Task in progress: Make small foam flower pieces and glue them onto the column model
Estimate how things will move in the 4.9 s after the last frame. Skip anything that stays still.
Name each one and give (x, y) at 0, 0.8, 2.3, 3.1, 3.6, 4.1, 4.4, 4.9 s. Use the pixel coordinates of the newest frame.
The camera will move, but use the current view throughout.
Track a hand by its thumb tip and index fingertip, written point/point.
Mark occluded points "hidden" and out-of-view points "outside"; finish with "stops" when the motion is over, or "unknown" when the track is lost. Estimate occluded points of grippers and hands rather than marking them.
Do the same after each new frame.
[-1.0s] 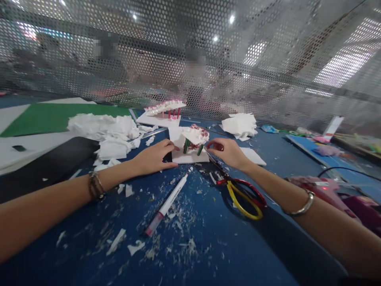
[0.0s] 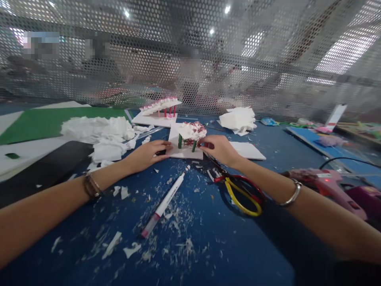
white foam model with green columns: (188, 141) (187, 141) (187, 141) (188, 140) (191, 148) stops
left hand: (170, 155)/(172, 149) (171, 156)/(174, 150) (170, 157)/(174, 150) (170, 156)/(174, 149) (172, 154)/(175, 152) (136, 106)/(171, 121) (170, 172)/(174, 167) (159, 206)/(167, 193)
right hand: (201, 148)/(198, 148) (198, 148)/(196, 150) (206, 148)/(195, 150) (207, 145)/(200, 142) (226, 151)/(218, 147) (221, 161)/(224, 177) (216, 176)/(216, 184) (216, 182)/(225, 190)

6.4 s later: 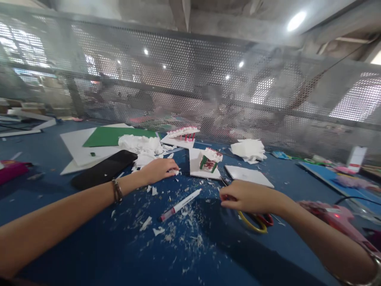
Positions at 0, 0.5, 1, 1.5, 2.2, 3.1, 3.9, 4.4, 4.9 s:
thin white tissue strip: (175, 172) (177, 170) (211, 161) (212, 158) (211, 150) (214, 162) (202, 178) (206, 176) (211, 176)
left hand: (175, 173)/(177, 172) (175, 170)/(173, 172) (212, 169)/(211, 163) (206, 155)/(197, 154) (197, 145)/(195, 149) (203, 150)/(200, 151) (209, 164)/(218, 157) (213, 168)/(208, 167) (213, 165)/(211, 167)
right hand: (224, 203)/(230, 210) (215, 198)/(218, 202) (208, 168)/(216, 171) (221, 163)/(225, 171) (224, 154)/(235, 158) (212, 167)/(220, 172) (204, 169)/(209, 172) (211, 168)/(213, 170) (216, 162)/(216, 156)

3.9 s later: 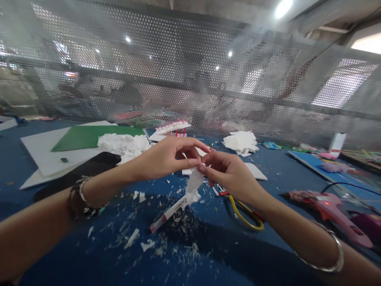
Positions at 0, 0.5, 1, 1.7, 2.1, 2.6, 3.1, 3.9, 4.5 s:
thin white tissue strip: (194, 182) (198, 179) (203, 180) (210, 177) (214, 189) (212, 180) (212, 178) (221, 181) (224, 186)
left hand: (202, 164)/(210, 155) (205, 168)/(200, 167) (206, 166)/(203, 167) (208, 160)/(204, 164) (206, 165)/(208, 163) (209, 162)/(209, 166) (210, 164)/(207, 164) (209, 162)/(206, 166) (210, 163)/(210, 167)
right hand: (196, 170)/(201, 172) (204, 168)/(206, 169) (208, 161)/(209, 155) (211, 162)/(210, 160) (215, 163)/(213, 163) (211, 164)/(214, 152) (209, 165)/(208, 167) (212, 170)/(208, 166) (213, 167)/(212, 169)

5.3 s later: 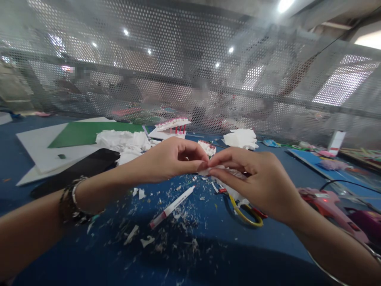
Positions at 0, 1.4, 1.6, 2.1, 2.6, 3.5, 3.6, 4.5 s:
left hand: (209, 166)/(207, 171) (212, 167)/(209, 168) (212, 164)/(208, 168) (215, 161)/(213, 164) (217, 164)/(215, 167) (211, 166)/(210, 172) (210, 167)/(210, 172) (211, 174)/(212, 172)
right hand: (212, 173)/(210, 171) (214, 167)/(215, 170) (214, 164)/(215, 168) (216, 162)/(217, 164) (220, 167)/(217, 158) (217, 175)/(214, 173) (217, 174)/(213, 173) (215, 169)/(220, 173)

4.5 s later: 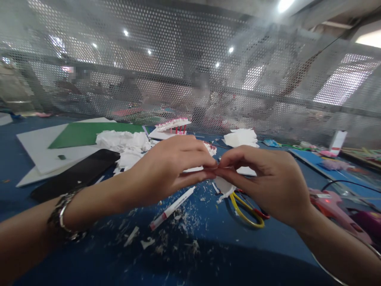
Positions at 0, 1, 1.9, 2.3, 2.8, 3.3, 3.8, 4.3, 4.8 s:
thin white tissue strip: (223, 185) (224, 187) (220, 182) (217, 177) (218, 178) (221, 187) (222, 188) (221, 191) (217, 187)
left hand: (212, 174)/(213, 173) (218, 169)/(214, 169) (217, 166)/(211, 168) (213, 167)/(212, 170) (214, 170)/(211, 174) (209, 169)/(211, 175) (208, 170)/(208, 175) (212, 173)/(210, 177) (215, 168)/(215, 171)
right hand: (216, 170)/(221, 173) (217, 168)/(221, 172) (222, 176)/(218, 179) (222, 179)/(217, 178) (215, 178)/(211, 173) (218, 180)/(210, 177) (220, 177)/(210, 175) (219, 176)/(218, 178) (218, 164)/(224, 171)

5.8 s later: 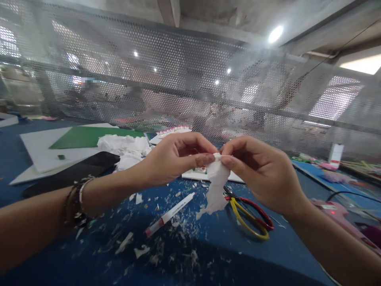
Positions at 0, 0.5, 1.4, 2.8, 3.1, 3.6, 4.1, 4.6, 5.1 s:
thin white tissue strip: (216, 184) (208, 179) (212, 184) (222, 184) (219, 185) (213, 172) (217, 172) (215, 169) (220, 173)
left hand: (214, 158)/(214, 158) (214, 156)/(217, 156) (212, 156)/(211, 158) (212, 161)/(211, 167) (213, 164)/(211, 169) (212, 162)/(211, 169) (213, 164)/(211, 169) (214, 167)/(211, 172) (214, 160)/(217, 166)
right hand: (221, 159)/(222, 162) (218, 160)/(221, 162) (211, 170)/(217, 159) (218, 165)/(209, 167) (217, 169)/(211, 170) (220, 163)/(210, 166) (219, 168)/(211, 168) (218, 165)/(221, 169) (220, 158)/(222, 162)

